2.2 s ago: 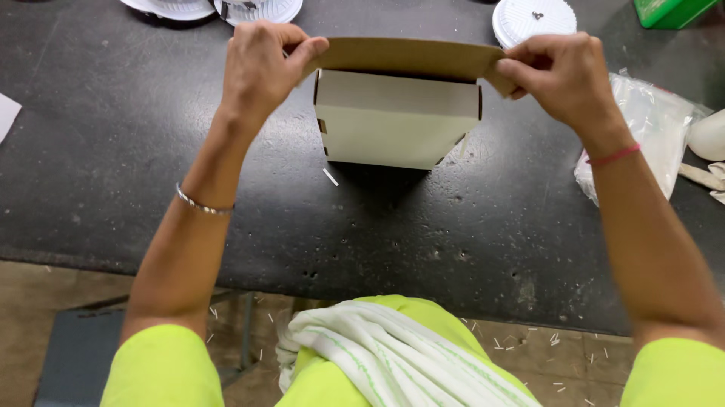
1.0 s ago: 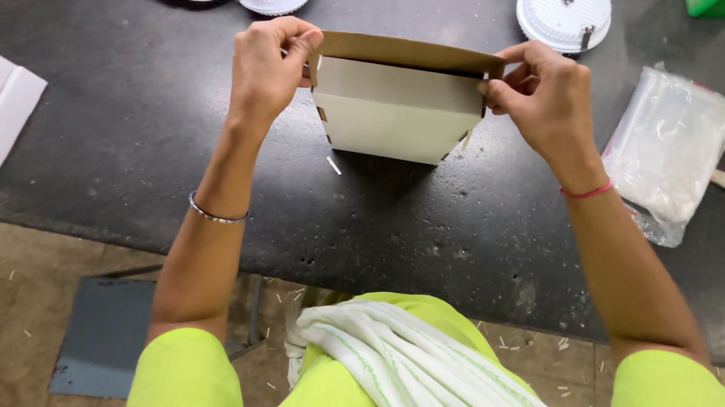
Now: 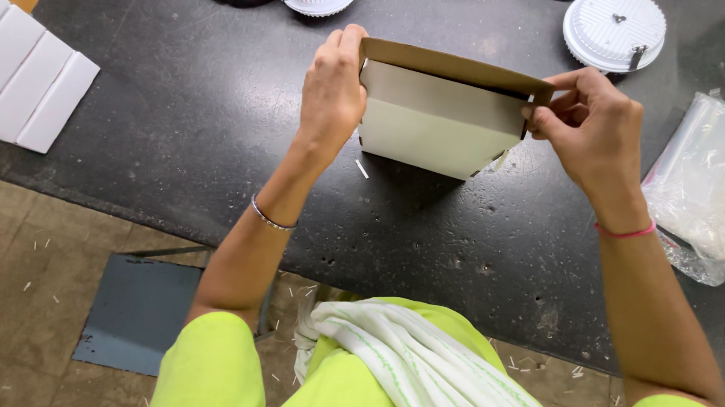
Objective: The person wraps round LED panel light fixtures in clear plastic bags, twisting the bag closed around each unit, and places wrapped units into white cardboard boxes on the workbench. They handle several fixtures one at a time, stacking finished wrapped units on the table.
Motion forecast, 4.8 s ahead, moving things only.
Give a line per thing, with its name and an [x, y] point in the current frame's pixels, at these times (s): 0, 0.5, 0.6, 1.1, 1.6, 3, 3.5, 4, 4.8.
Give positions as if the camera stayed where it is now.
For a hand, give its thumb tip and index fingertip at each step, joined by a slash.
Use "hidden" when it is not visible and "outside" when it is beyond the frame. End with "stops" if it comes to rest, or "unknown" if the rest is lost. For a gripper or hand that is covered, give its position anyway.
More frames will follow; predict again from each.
white cardboard box: [444, 111] [436, 117] [437, 116] [437, 126] [386, 148] [57, 110] [91, 117] stops
left hand: [343, 70]/[359, 40] [355, 73]/[368, 54] [353, 97]/[360, 80] [397, 119]/[392, 55] [376, 156]/[354, 102] [193, 173]/[162, 123] [166, 165]/[139, 141] [464, 257]/[477, 231] [620, 237]/[658, 215]
right hand: [532, 104]/[544, 88] [519, 116]/[532, 92] [499, 146]/[513, 129] [469, 162]/[487, 159] [480, 288]/[469, 266] [293, 234]/[298, 223] [347, 266]/[349, 255] [648, 250]/[663, 225] [648, 244]/[649, 240]

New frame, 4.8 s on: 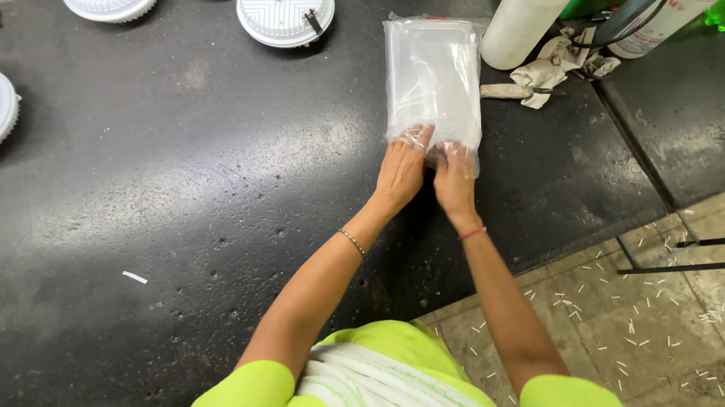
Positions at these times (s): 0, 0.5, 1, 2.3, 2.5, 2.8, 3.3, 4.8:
clear plastic bag: hidden [456, 172] [479, 222] [220, 262] [173, 315] [166, 329] outside [52, 336]
left hand: [420, 158]/[429, 125] [425, 136]/[436, 114] [413, 142]/[408, 97] [97, 264]/[119, 257] [70, 307]/[102, 305] [26, 310]/[23, 310] outside [106, 327]/[80, 294]
right hand: [437, 153]/[436, 149] [482, 212]/[482, 212] [532, 152]/[524, 159] [257, 181]/[252, 185] [233, 232]/[230, 234] [141, 233]/[151, 223] outside [289, 141]/[286, 137]

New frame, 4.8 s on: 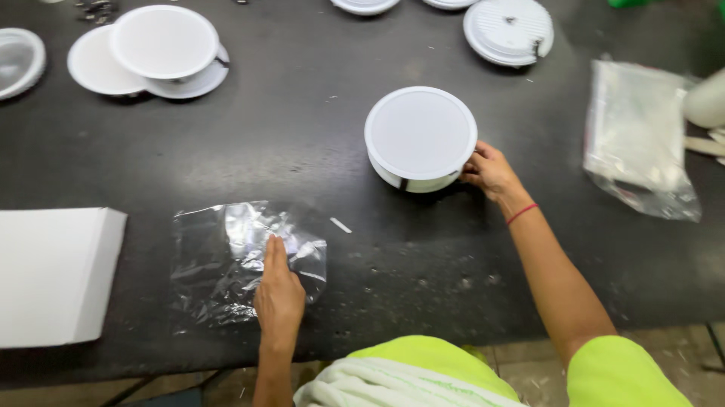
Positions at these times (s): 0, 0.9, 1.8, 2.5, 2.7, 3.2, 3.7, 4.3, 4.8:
clear plastic bag: [249, 263] [347, 224] [325, 258] [296, 259] [304, 270] [314, 236] [320, 239] [383, 300] [387, 320]
round white LED panel light: [420, 133] [539, 179] [430, 257] [338, 253] [308, 243] [301, 241] [307, 246] [386, 307] [394, 332]
round white LED panel light: [418, 158] [512, 186] stops
left hand: [287, 269]/[277, 234] [361, 243]/[349, 194] [359, 288]/[372, 233] [373, 286]/[382, 232] [386, 291]/[396, 236] [357, 188]/[335, 167] [342, 177]/[331, 177] [355, 265]/[346, 236] [366, 256]/[364, 252]
right hand: [462, 148]/[456, 144] [558, 185]/[547, 182] [470, 238]/[457, 235] [389, 237]/[380, 232] [365, 234]/[358, 221] [351, 213]/[341, 201] [425, 226]/[424, 209] [402, 252]/[390, 230] [403, 249]/[381, 243]

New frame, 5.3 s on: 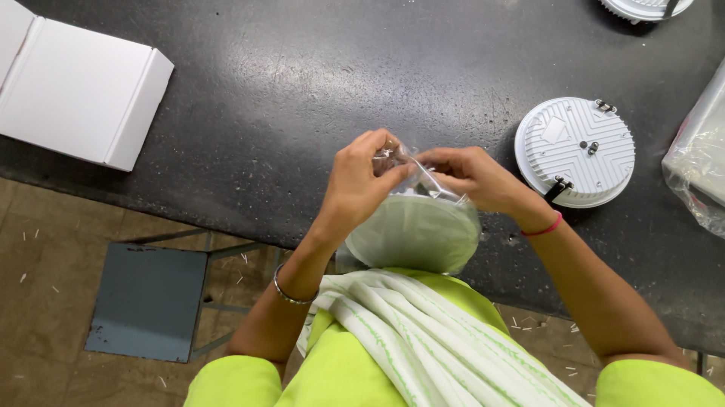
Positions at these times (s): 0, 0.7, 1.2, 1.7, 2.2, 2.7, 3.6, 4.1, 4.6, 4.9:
clear plastic bag: [410, 218] [410, 224] [408, 228] [413, 228] [407, 171] [397, 110] stops
round white LED panel light: [412, 232] [413, 229] [410, 233] [415, 231] [412, 167] [404, 106] stops
left hand: [412, 167]/[398, 155] [488, 199]/[442, 167] [420, 187]/[413, 178] [412, 200]/[409, 192] [382, 161]/[367, 119] [529, 217]/[538, 194] [667, 225]/[705, 197] [654, 211]/[693, 181] [660, 203]/[669, 185] [667, 200]/[669, 196]
right hand: [426, 177]/[410, 166] [426, 180]/[427, 160] [428, 179]/[430, 170] [428, 191]/[426, 184] [449, 142]/[460, 139] [658, 200]/[657, 187] [696, 162]/[703, 156] [720, 165]/[709, 157] [690, 174]/[683, 172] [672, 193]/[663, 191]

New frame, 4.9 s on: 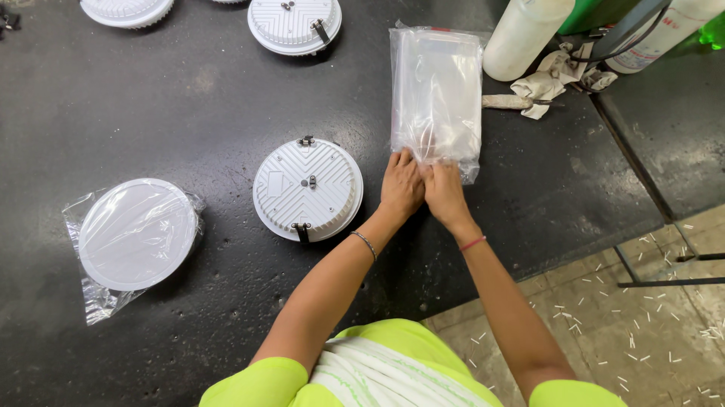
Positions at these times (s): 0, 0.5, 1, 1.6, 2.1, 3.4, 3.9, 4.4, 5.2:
clear plastic bag: hidden [466, 211] [556, 196] [410, 279] [262, 289] outside [136, 248] [149, 261] [157, 246]
left hand: [428, 170]/[430, 165] [438, 171]/[423, 154] [424, 167]/[415, 164] [410, 187]/[402, 168] [182, 214]/[182, 202] outside [184, 304]/[153, 289] [235, 292]/[202, 282] [203, 287]/[204, 281]
right hand: [423, 165]/[421, 164] [545, 236]/[531, 241] [699, 255]/[684, 252] [462, 231]/[453, 199] [321, 208]/[317, 199] unknown

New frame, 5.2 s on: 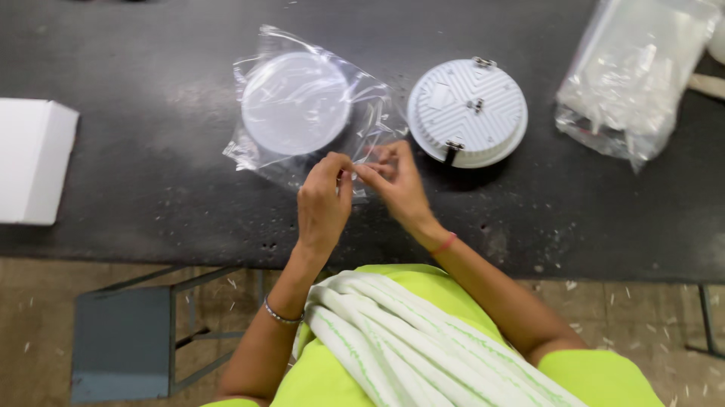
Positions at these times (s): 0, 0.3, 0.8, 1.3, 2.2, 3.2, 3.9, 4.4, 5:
clear plastic bag: [317, 119] [327, 123] [289, 111] [300, 145] [277, 205] [375, 184] [391, 164] [353, 211] [364, 202]
round white LED panel light: [467, 112] [467, 112] [467, 114] [465, 157] [357, 197] [383, 183] [397, 146] [355, 205] [348, 206]
left hand: [344, 171]/[348, 166] [313, 161]/[322, 144] [336, 161]/[351, 125] [345, 167]/[357, 121] [346, 222]/[342, 179] [463, 209]/[461, 207] [417, 258]/[419, 258] [401, 282]/[419, 270] [391, 137]/[382, 141]
right hand: [366, 171]/[384, 161] [384, 173]/[391, 168] [449, 172]/[451, 139] [545, 154]/[529, 153] [404, 212]/[395, 196] [433, 216]/[434, 195] [439, 195]/[432, 172] [411, 218]/[403, 205] [393, 199]/[386, 178]

